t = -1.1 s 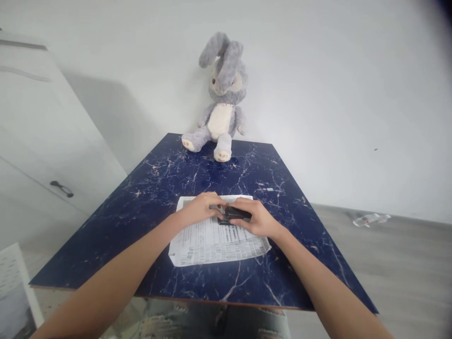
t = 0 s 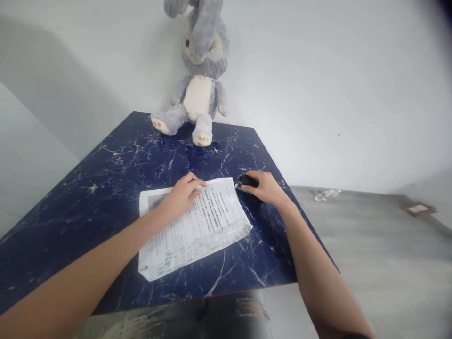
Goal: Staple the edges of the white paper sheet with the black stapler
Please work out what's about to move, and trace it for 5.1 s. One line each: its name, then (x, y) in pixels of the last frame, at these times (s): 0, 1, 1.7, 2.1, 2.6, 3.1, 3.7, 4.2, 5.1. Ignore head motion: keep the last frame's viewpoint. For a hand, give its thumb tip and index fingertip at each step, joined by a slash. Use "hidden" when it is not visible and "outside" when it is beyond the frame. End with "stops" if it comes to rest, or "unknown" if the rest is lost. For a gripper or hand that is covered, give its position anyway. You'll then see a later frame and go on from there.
black stapler: (248, 183) (249, 197) (237, 200) (236, 199) (241, 198) (235, 197) (233, 199) (232, 200) (247, 197)
white printed paper sheet: (194, 226) (182, 225) (180, 224) (182, 218) (184, 233) (182, 242) (182, 240) (183, 240) (187, 228)
left hand: (200, 190)/(207, 187) (195, 186)/(196, 183) (202, 213)/(225, 211) (197, 208)/(224, 211) (205, 216)/(228, 206) (209, 217)/(226, 210) (215, 215)/(224, 206) (215, 215)/(225, 206) (215, 220)/(224, 207)
right hand: (242, 186)/(244, 185) (238, 199)/(240, 195) (230, 192)/(230, 192) (228, 186)/(232, 199) (229, 197)/(235, 197) (228, 186)/(232, 198) (226, 190)/(235, 200) (226, 191)/(235, 201) (237, 199)/(241, 195)

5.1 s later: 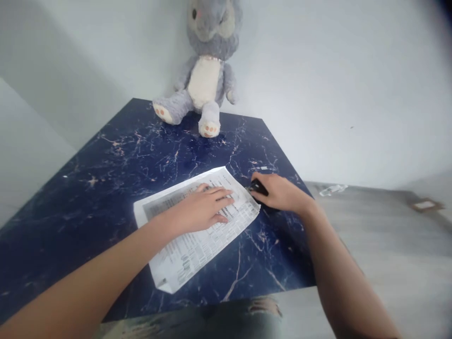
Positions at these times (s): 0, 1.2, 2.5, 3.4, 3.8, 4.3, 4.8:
black stapler: (260, 191) (266, 188) (266, 188) (259, 186) (250, 196) (245, 196) (260, 176)
white printed paper sheet: (196, 224) (193, 196) stops
left hand: (226, 217)/(235, 202) (219, 210)/(228, 208) (225, 194)/(229, 188) (226, 187)/(226, 183) (235, 199)/(238, 194) (233, 199)/(233, 197) (218, 186)/(219, 184)
right hand: (251, 193)/(254, 189) (265, 169)/(257, 164) (278, 156)/(274, 157) (256, 193)/(256, 184) (250, 203)/(255, 200) (241, 200)/(244, 198) (257, 181)/(260, 179)

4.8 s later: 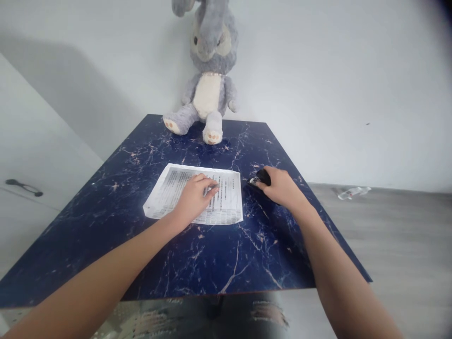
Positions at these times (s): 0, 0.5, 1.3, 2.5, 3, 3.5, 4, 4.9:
black stapler: (261, 179) (265, 194) (265, 194) (265, 194) (265, 194) (265, 194) (265, 194) (245, 181)
small strip of staples: hidden hidden hidden hidden (230, 162) (167, 162) (146, 160) (146, 160)
left hand: (219, 189)/(220, 187) (233, 200)/(226, 199) (219, 211)/(218, 195) (218, 207)/(217, 192) (214, 202)/(217, 190) unknown
right hand: (256, 183)/(260, 182) (235, 207)/(234, 194) (259, 171)/(259, 170) (268, 168)/(264, 168) (229, 161)/(227, 162) (167, 163)/(166, 164) (145, 164)/(156, 164) (242, 183)/(243, 178)

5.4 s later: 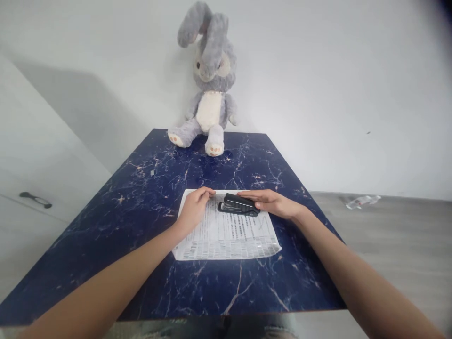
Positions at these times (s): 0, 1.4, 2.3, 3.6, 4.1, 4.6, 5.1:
black stapler: (239, 205) (233, 194) (238, 213) (230, 209) (230, 211) (235, 207) (235, 209)
left hand: (209, 192)/(216, 194) (213, 190)/(213, 189) (233, 225)/(231, 217) (201, 182)/(205, 185) (210, 192)/(213, 192) (208, 186)/(206, 184) (211, 195)/(213, 192)
right hand: (253, 203)/(238, 192) (246, 199)/(232, 192) (233, 217)/(225, 214) (234, 209)/(230, 194) (230, 213)/(225, 206) (233, 209)/(230, 201) (231, 210)/(230, 202)

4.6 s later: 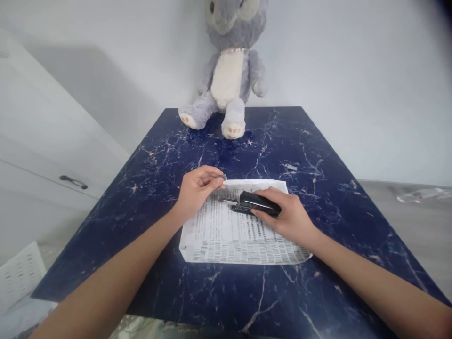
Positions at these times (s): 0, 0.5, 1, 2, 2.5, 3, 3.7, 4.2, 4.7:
black stapler: (257, 204) (257, 206) (256, 205) (257, 204) (254, 221) (278, 193) (306, 186) (298, 195) (296, 198)
white printed paper sheet: (242, 224) (242, 224) (242, 224) (242, 224) (242, 224) (242, 224) (227, 221) (224, 225) (218, 228)
left hand: (224, 180)/(223, 177) (229, 192)/(231, 187) (232, 203)/(239, 197) (233, 208)/(236, 206) (238, 231)/(243, 201) (244, 214)/(249, 192) (217, 183)/(226, 187) (231, 196)/(242, 187) (250, 231)/(267, 220)
right hand: (255, 209)/(252, 199) (253, 210)/(252, 199) (254, 211)/(252, 200) (254, 211)/(252, 200) (254, 231)/(249, 214) (273, 200)/(274, 187) (312, 194)/(302, 186) (304, 203)/(289, 196) (276, 199)/(282, 199)

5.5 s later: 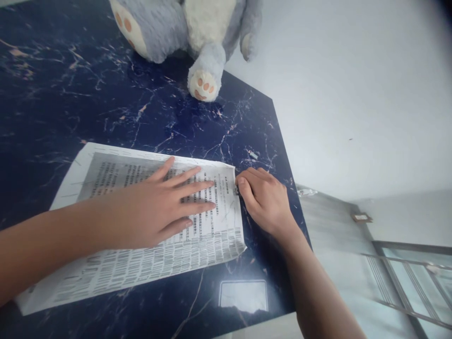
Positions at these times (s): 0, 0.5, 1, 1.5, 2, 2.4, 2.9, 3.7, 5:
black stapler: (242, 186) (263, 188) (276, 196) (248, 164) (174, 192) (176, 210) (191, 221) (191, 221) (205, 204)
left hand: (196, 225)/(215, 210) (190, 222)/(217, 211) (185, 221)/(216, 215) (182, 173)/(197, 170) (154, 134)/(172, 147) (151, 120)/(173, 147) (162, 140)/(176, 154) (169, 137)/(181, 153) (28, 81)/(27, 107)
right hand: (240, 178)/(239, 191) (231, 184)/(234, 187) (259, 198)/(258, 181) (234, 167)/(242, 168) (191, 192)/(189, 170) (216, 201)/(202, 169) (251, 161)/(246, 148) (248, 161)/(242, 151) (215, 192)/(202, 180)

